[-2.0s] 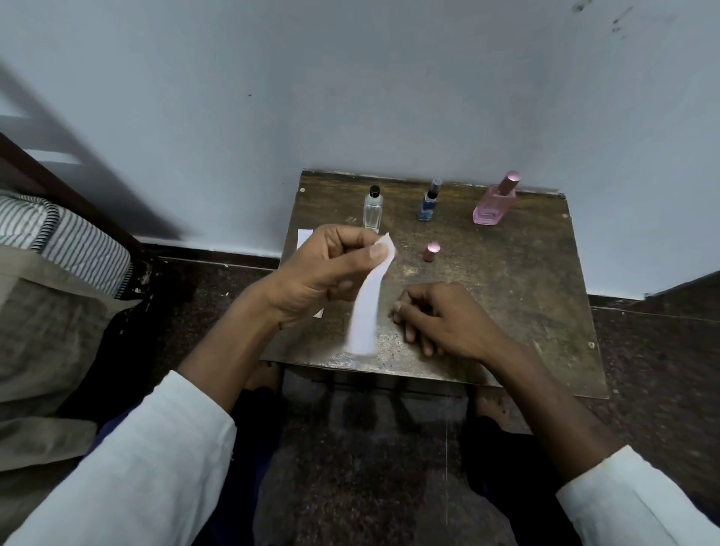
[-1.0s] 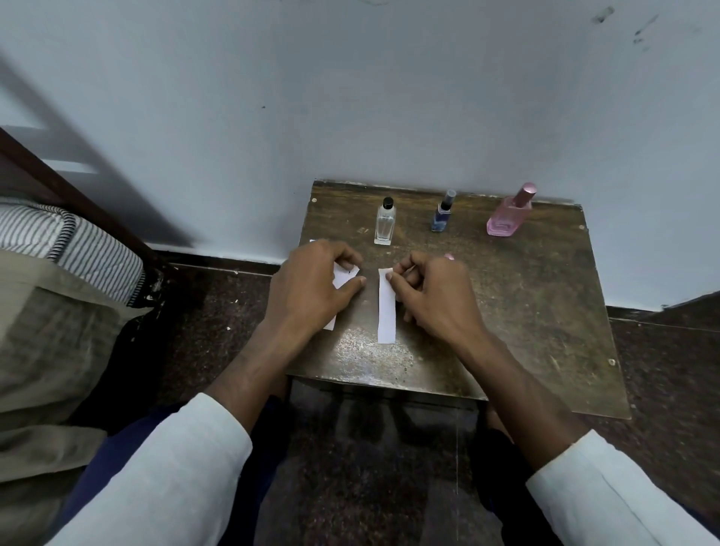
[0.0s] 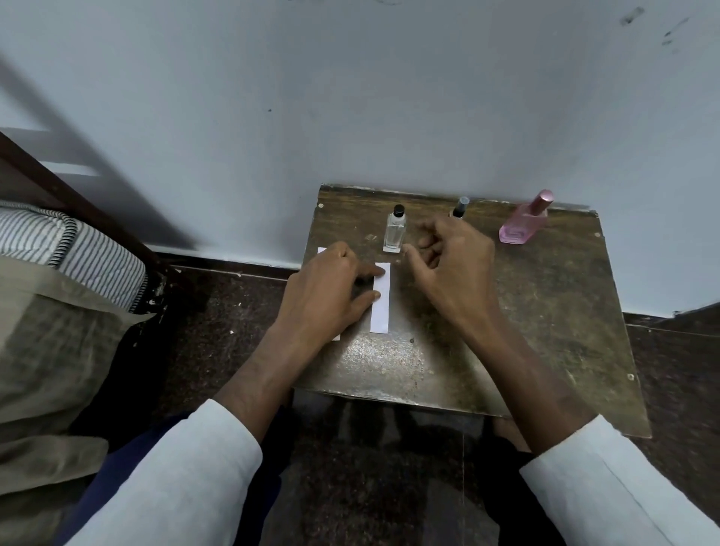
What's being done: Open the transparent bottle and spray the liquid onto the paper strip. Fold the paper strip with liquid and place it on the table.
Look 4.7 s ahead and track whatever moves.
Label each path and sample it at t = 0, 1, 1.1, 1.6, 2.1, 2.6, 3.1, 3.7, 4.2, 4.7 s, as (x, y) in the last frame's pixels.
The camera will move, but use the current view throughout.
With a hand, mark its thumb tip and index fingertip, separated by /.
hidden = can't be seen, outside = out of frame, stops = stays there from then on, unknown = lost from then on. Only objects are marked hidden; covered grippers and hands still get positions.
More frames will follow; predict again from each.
white paper strip: (381, 297) (384, 290) (384, 290) (384, 290) (384, 290) (383, 275) (384, 266) (383, 265) (389, 264) (389, 264)
pink metallic bottle cap: hidden (413, 203) (406, 201) (398, 209) (399, 212) (404, 196) (401, 199) (395, 206) stops
left hand: (380, 285)/(383, 259) (396, 238)/(390, 205) (394, 237)/(390, 207) (391, 234)/(389, 211) (380, 261)/(380, 243) (382, 265)/(386, 242) (382, 256)/(378, 232) (381, 258)/(376, 236) (372, 251)/(371, 241) (336, 290)/(331, 279)
right hand: (409, 245)/(416, 230) (421, 205)/(428, 193) (415, 202)/(419, 188) (400, 215)/(403, 202) (395, 240)/(405, 207) (398, 222)/(408, 199) (396, 227)/(405, 201) (394, 233)/(401, 209) (402, 233)/(413, 207) (398, 303)/(396, 299)

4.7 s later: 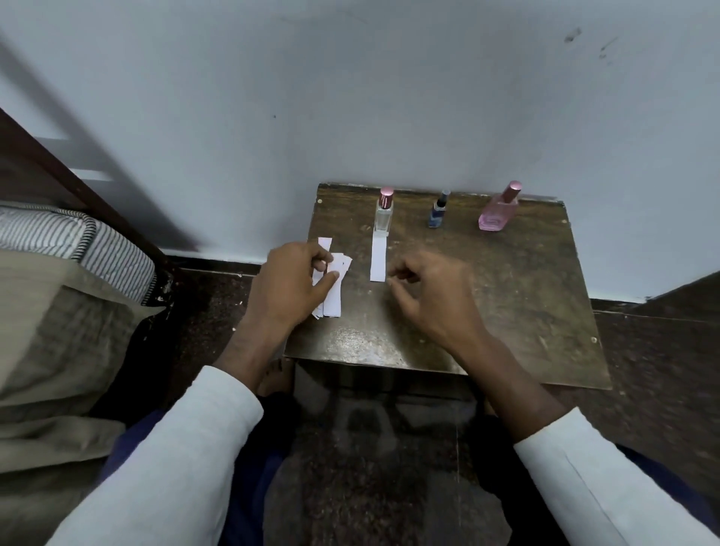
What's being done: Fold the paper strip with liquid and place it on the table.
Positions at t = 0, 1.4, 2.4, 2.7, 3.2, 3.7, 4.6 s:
bunch of white paper strips: (333, 288) (381, 264) (380, 262) (382, 271) (375, 258) (385, 259) (391, 257)
white paper strip: hidden hidden hidden hidden (393, 277) (417, 234) (457, 253)
left hand: (336, 272)/(331, 262) (391, 279)/(365, 261) (404, 276)/(391, 257) (405, 290)/(392, 260) (383, 257)/(393, 264) (386, 261)/(387, 274) (391, 253)/(392, 268)
right hand: (392, 279)/(390, 275) (381, 263)/(383, 270) (398, 253)/(400, 263) (383, 269)/(391, 276) (398, 269)/(401, 263) (404, 252)/(406, 243) (435, 237)/(435, 231)

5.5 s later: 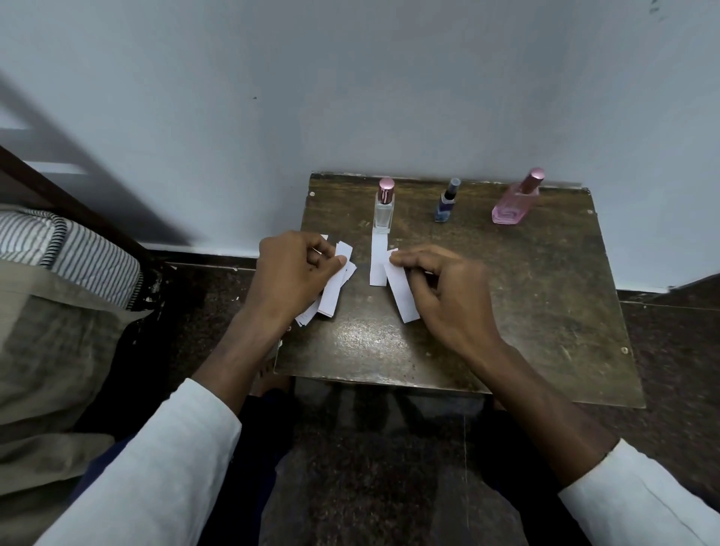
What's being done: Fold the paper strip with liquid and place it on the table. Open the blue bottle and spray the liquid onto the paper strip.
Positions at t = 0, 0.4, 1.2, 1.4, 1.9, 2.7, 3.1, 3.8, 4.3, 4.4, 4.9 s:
white paper strip: (402, 288) (403, 287) (407, 292) (406, 295) (427, 313) stops
small blue spray bottle: (446, 207) (446, 207) (446, 207) (446, 207) (446, 207) (448, 202) (447, 209) (453, 251) (421, 239) (421, 235) (424, 227)
small clear plastic cap: (454, 185) (454, 185) (454, 185) (454, 185) (454, 185) (456, 182) (459, 188) (478, 220) (448, 218) (444, 216) hidden
left hand: (343, 255)/(334, 257) (337, 240)/(333, 249) (393, 253)/(388, 253) (395, 254)/(395, 257) (423, 274)/(413, 272) (431, 248)/(431, 239) (434, 243)/(434, 236) (464, 255)/(457, 224) (435, 238)/(432, 232) (436, 232)/(433, 229) (437, 220)/(427, 226)
right hand: (418, 268)/(396, 257) (408, 269)/(400, 255) (406, 271)/(416, 259) (408, 279)/(418, 267) (433, 296)/(442, 283) (449, 202)/(465, 177) (451, 199)/(453, 192) (469, 228)/(468, 220) (446, 230)/(442, 222) (443, 228)/(438, 221) (446, 219)/(439, 214)

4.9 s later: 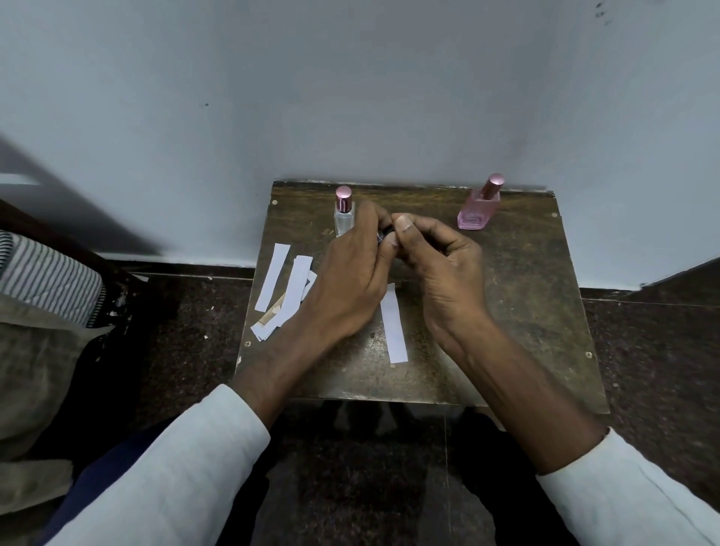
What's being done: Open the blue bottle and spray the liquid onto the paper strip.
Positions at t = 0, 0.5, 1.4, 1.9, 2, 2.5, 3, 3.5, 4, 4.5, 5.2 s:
white paper strip: (393, 323) (393, 323) (393, 323) (393, 323) (393, 323) (393, 323) (393, 323) (393, 323) (405, 310) (387, 324) (385, 301)
small blue spray bottle: (381, 236) (372, 237) (392, 264) (406, 281) (411, 277) (427, 295) (420, 276) (451, 274) (460, 303) (472, 327) (439, 303)
left hand: (393, 230)/(384, 235) (379, 237)/(380, 243) (392, 246)/(387, 236) (400, 258)/(396, 241) (394, 255)/(396, 245) (391, 279)/(384, 271) (388, 256)/(393, 257) (392, 294)/(388, 275) (387, 277)/(383, 276) (355, 288)/(355, 290) (359, 263)/(356, 267)
right hand: (403, 228)/(396, 223) (424, 220)/(423, 213) (429, 247)/(432, 237) (405, 271)/(400, 257) (408, 276)/(402, 262) (409, 293)/(401, 274) (410, 274)/(407, 239) (439, 261)/(440, 234) (457, 272)/(454, 248) (457, 308)/(451, 278) (424, 287)/(415, 262)

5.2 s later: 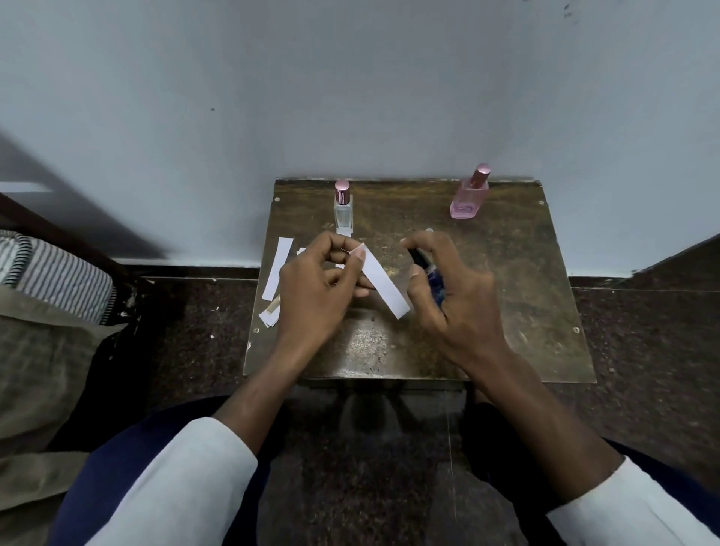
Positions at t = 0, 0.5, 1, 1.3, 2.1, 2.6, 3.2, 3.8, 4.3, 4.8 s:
white paper strip: (384, 283) (385, 280) (385, 278) (384, 276) (379, 270) (368, 257) (372, 261) (384, 271) (391, 294) (395, 301)
small blue spray bottle: (433, 280) (433, 282) (434, 284) (440, 282) (452, 286) (457, 295) (464, 288) (445, 261) (427, 251) (402, 228)
left hand: (358, 249)/(356, 253) (361, 249)/(358, 250) (359, 246)/(356, 247) (359, 246)/(356, 248) (355, 244)/(353, 247) (337, 236)/(337, 239) (347, 242)/(344, 243) (370, 257)/(369, 257) (380, 267)/(382, 271) (389, 278)/(388, 279)
right hand: (418, 267)/(410, 244) (422, 265)/(409, 244) (419, 268)/(410, 252) (428, 263)/(419, 242) (437, 267)/(432, 245) (440, 275)/(433, 254) (451, 268)/(447, 245) (423, 249)/(434, 246) (430, 233)/(427, 227) (411, 215)/(414, 208)

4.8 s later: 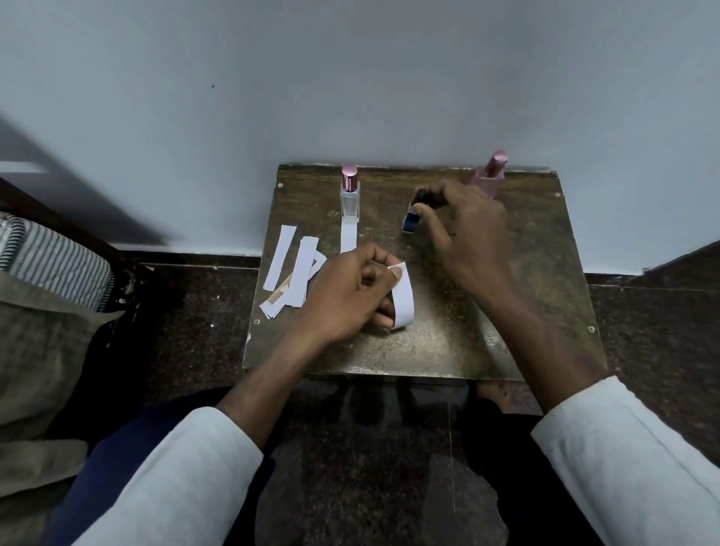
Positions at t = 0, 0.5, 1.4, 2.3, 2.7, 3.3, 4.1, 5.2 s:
white paper strip: (403, 295) (400, 294) (398, 294) (398, 300) (399, 297) (415, 304) (405, 295) (426, 287)
left hand: (397, 270)/(396, 271) (395, 270)/(394, 269) (388, 260)/(388, 259) (385, 272)/(388, 273) (392, 295)/(394, 292) (404, 280)/(397, 290) (401, 289)/(390, 294) (420, 273)/(412, 285)
right hand: (422, 204)/(425, 197) (416, 210)/(420, 197) (417, 287)/(406, 311) (431, 276)/(423, 300) (429, 279)/(424, 301) (430, 281)/(425, 304) stops

